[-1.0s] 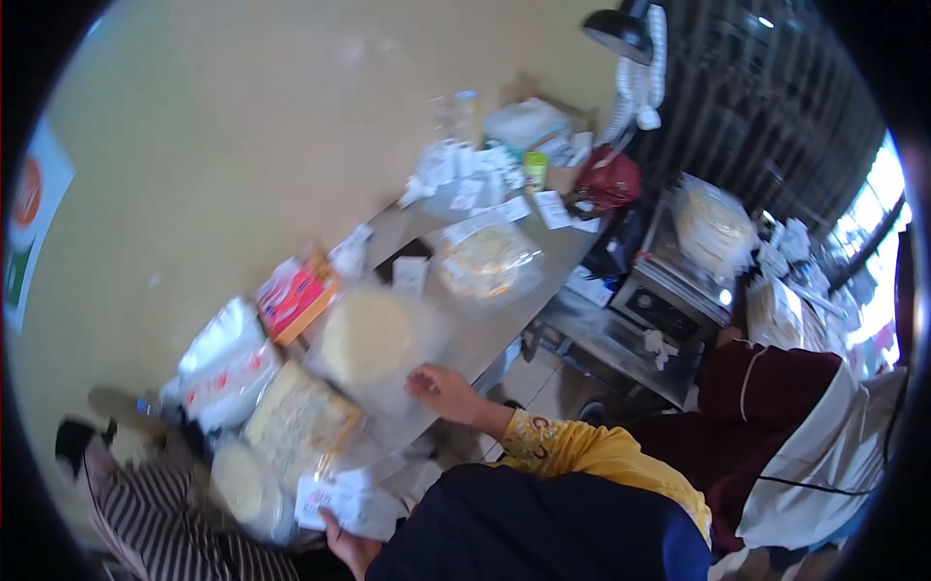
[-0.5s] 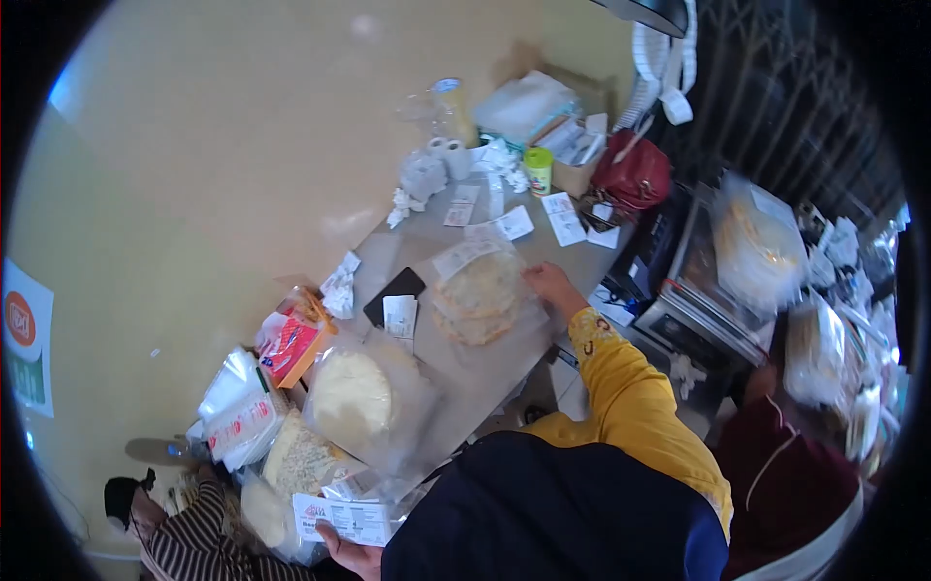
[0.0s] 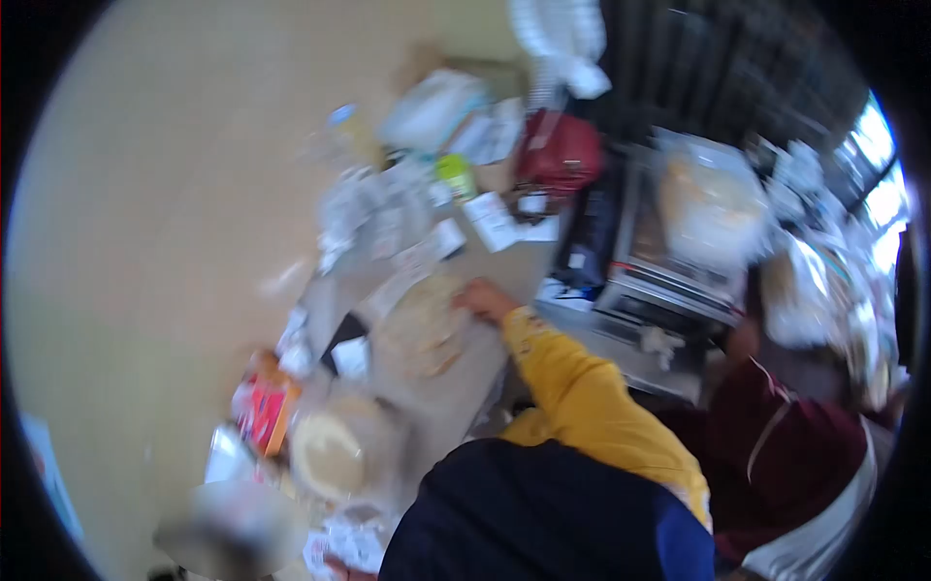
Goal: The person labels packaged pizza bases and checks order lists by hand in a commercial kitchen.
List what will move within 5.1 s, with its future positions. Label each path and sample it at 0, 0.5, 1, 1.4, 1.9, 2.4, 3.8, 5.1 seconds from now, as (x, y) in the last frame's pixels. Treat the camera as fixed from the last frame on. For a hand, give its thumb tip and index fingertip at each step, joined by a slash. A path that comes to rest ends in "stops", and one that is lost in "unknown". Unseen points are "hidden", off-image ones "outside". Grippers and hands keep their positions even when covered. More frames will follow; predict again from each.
labelled bagged pizza with toppings: (425, 322) (425, 333) (417, 333) (413, 335) (419, 329) (418, 333) (726, 358) (805, 282)
bunch of printed pizza labels with trailing strip: (346, 546) (318, 497) (348, 537) (356, 555) (358, 553) (359, 561) (365, 534) (510, 301)
left hand: (319, 548)/(321, 526) (313, 501)/(319, 479) (323, 550)/(326, 525) (336, 567)/(337, 544) (336, 565)/(336, 540) (341, 572)/(342, 549) (339, 513)/(356, 489) (499, 259)/(512, 248)
right hand: (451, 300)/(459, 301) (442, 340)/(449, 325) (462, 335)/(481, 308) (457, 340)/(478, 321) (465, 321)/(477, 312) (456, 336)/(463, 339) (808, 363)/(799, 358) (832, 314)/(826, 306)

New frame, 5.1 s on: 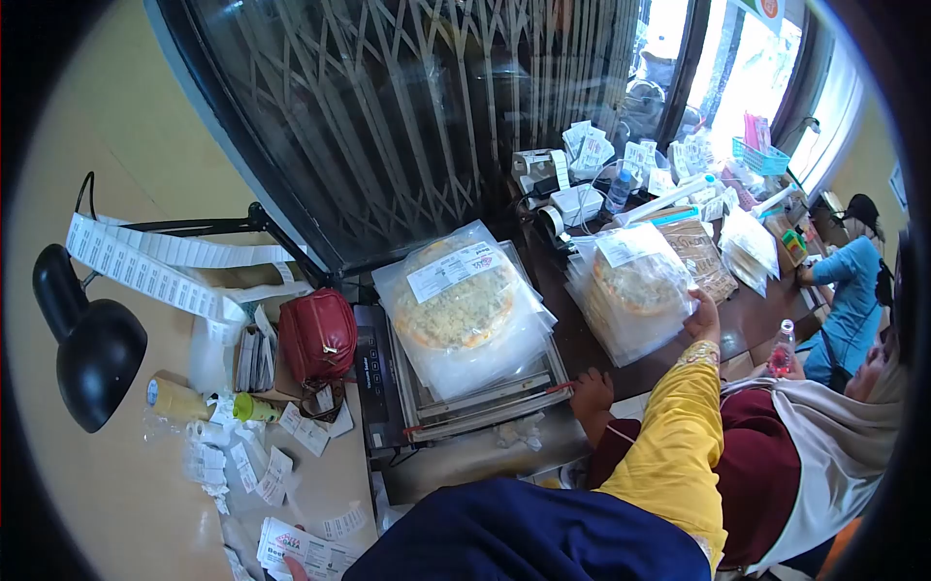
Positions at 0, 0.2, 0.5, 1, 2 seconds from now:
bunch of printed pizza labels with trailing strip: (307, 552) (310, 554) (308, 561) outside outside
left hand: (279, 532)/(289, 507) (281, 536)/(292, 512) (288, 570)/(299, 545) outside outside
right hand: (690, 291)/(679, 285) (692, 292)/(690, 295) (698, 286)/(704, 280) (499, 181)/(496, 167) outside

